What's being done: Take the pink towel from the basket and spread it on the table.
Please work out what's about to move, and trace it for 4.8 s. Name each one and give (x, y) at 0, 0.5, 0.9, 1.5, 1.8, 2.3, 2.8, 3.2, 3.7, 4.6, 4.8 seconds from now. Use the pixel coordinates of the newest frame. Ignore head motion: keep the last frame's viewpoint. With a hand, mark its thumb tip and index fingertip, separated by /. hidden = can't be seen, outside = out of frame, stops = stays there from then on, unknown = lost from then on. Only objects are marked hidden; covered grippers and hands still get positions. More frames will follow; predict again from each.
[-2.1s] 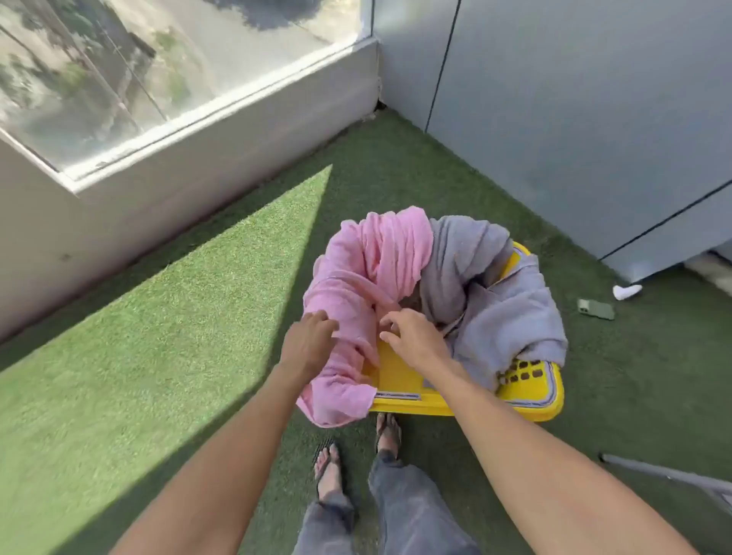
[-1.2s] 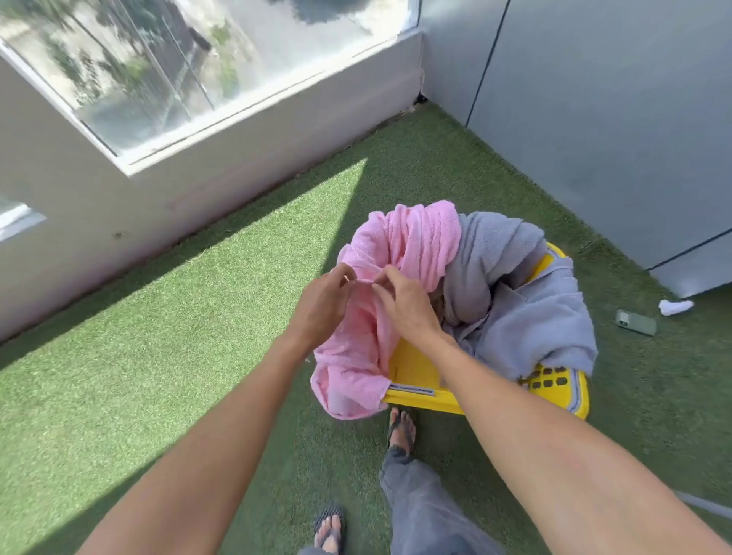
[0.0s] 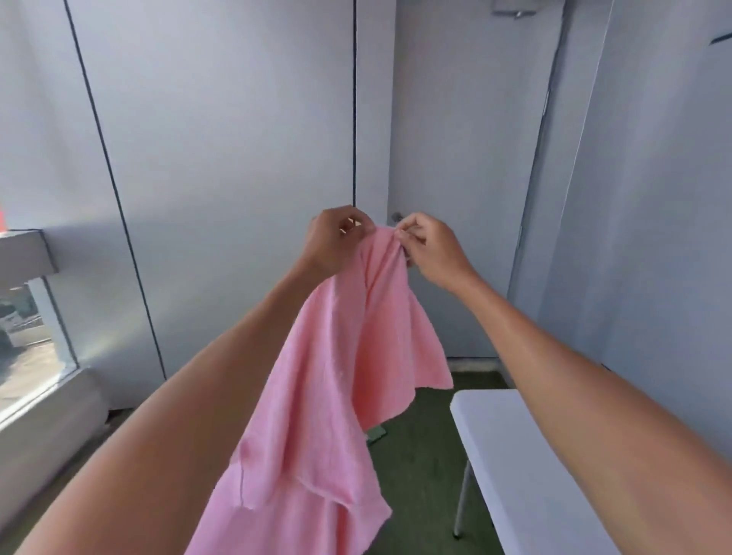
pink towel: (326, 406) (334, 466) outside outside (283, 527) (456, 375) (431, 329) (400, 296) (388, 306) (397, 293) (398, 292)
left hand: (368, 230)/(370, 233) (334, 279)/(336, 280) (193, 443)/(189, 446) (163, 491)/(160, 495) (327, 371)/(327, 372) (451, 268)/(452, 270) (426, 260)/(420, 265) (414, 236)/(410, 239) (400, 262)/(392, 266) (411, 250)/(403, 250) (406, 251)/(399, 251)
right hand: (399, 231)/(400, 237) (356, 268)/(356, 270) (219, 427)/(220, 429) (192, 480)/(196, 481) (348, 364)/(349, 369) (470, 266)/(472, 269) (453, 244)/(453, 247) (430, 235)/(429, 239) (423, 240)/(421, 242) (414, 251)/(413, 251) (409, 247)/(410, 248)

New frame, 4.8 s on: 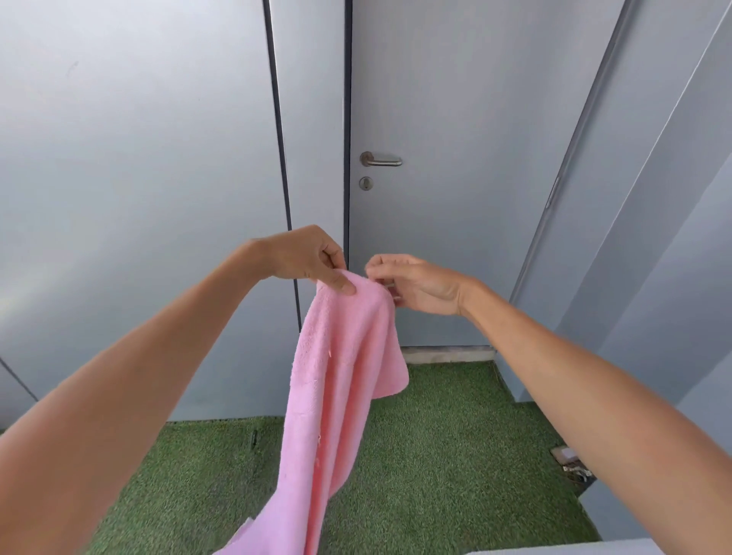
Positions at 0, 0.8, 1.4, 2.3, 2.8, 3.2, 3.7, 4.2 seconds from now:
pink towel: (328, 418) (350, 415) (369, 416) (348, 421) (372, 470) outside outside (593, 534)
left hand: (356, 295)/(341, 286) (343, 287)/(330, 290) (353, 295)/(330, 297) (355, 279)/(361, 281) (410, 340)/(406, 338) (410, 450)/(407, 436) (466, 535)/(471, 539) (476, 549)/(482, 544)
right hand: (365, 280)/(368, 281) (414, 276)/(410, 255) (444, 287)/(452, 287) (473, 345)/(475, 349) (449, 361)/(453, 362) (532, 475)/(530, 480) (681, 532)/(673, 520) outside

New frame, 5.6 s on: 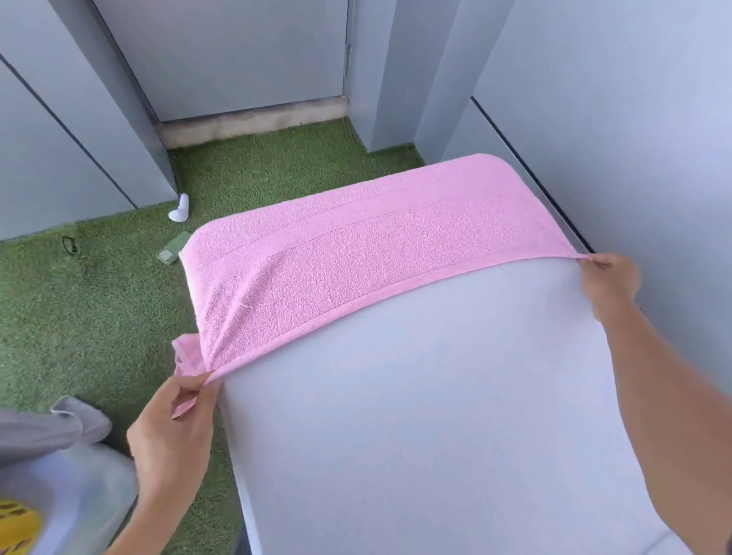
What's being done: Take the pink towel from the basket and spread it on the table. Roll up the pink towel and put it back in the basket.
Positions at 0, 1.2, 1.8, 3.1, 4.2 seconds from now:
pink towel: (372, 238) outside outside outside outside
left hand: (213, 381)/(211, 389) outside outside outside outside
right hand: (581, 258)/(582, 259) outside outside outside outside

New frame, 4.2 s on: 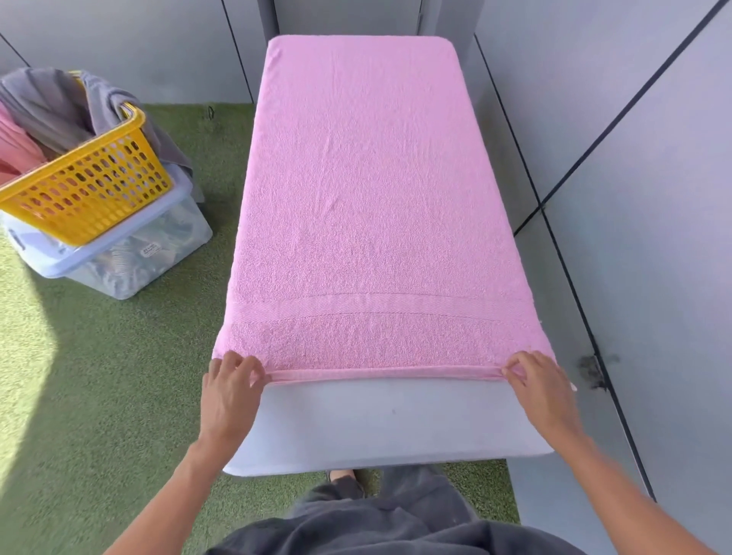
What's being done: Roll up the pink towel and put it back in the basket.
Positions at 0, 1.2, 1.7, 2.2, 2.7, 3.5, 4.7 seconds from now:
left hand: (264, 380)/(258, 376) (233, 395)/(239, 386) (238, 400)/(242, 387) (233, 380)/(240, 378) (231, 388)/(231, 384) (215, 384)/(220, 372) (230, 375)/(230, 370)
right hand: (506, 373)/(507, 374) (532, 387)/(524, 386) (523, 390)/(518, 378) (528, 381)/(522, 382) (526, 390)/(530, 384) (548, 378)/(542, 375) (528, 368)/(524, 367)

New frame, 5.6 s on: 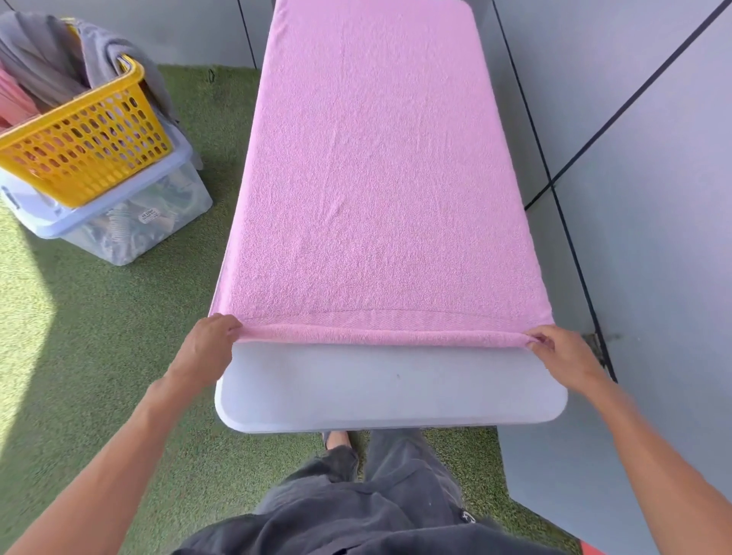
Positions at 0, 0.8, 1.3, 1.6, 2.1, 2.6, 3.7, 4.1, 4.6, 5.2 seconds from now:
left hand: (231, 330)/(237, 325) (231, 326)/(240, 303) (235, 341)/(244, 321) (234, 321)/(247, 308) (235, 325)/(236, 322) (239, 321)/(243, 314) (239, 318)/(241, 317) (242, 342)/(246, 317) (246, 321)/(253, 310) (249, 336)/(256, 312)
right hand: (529, 345)/(525, 339) (531, 343)/(526, 339) (509, 354)/(518, 332) (517, 331)/(512, 320) (515, 340)/(514, 327) (521, 338)/(516, 331) (510, 328)/(512, 316) (504, 337)/(511, 315) (507, 332)/(520, 314) (504, 339)/(509, 315)

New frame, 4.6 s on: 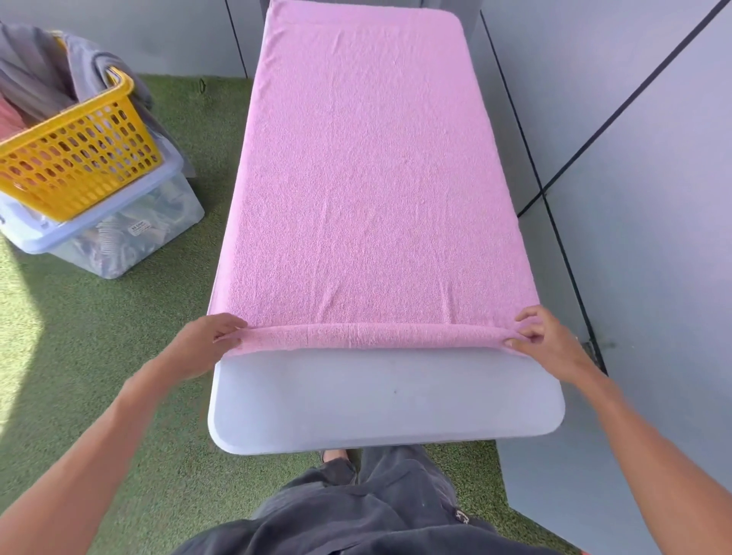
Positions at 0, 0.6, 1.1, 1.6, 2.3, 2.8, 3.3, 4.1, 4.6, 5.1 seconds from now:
pink towel: (369, 181) (372, 181) (369, 178) (370, 174) (372, 180) (365, 182) (367, 180) (368, 187) (370, 194) (370, 206)
left hand: (239, 340)/(246, 328) (242, 354)/(249, 330) (247, 324)/(249, 311) (244, 329)/(252, 312) (255, 344)/(253, 323) (244, 311)/(245, 305) (250, 325)/(255, 308) (256, 319)/(264, 307) (270, 337)/(268, 321) (257, 326)/(267, 316)
right hand: (504, 345)/(516, 326) (501, 351)/(505, 327) (506, 325)/(507, 316) (507, 336)/(501, 318) (501, 344)/(502, 317) (513, 324)/(501, 315) (503, 335)/(496, 316) (498, 328)/(497, 315) (481, 341)/(490, 319) (502, 337)/(495, 327)

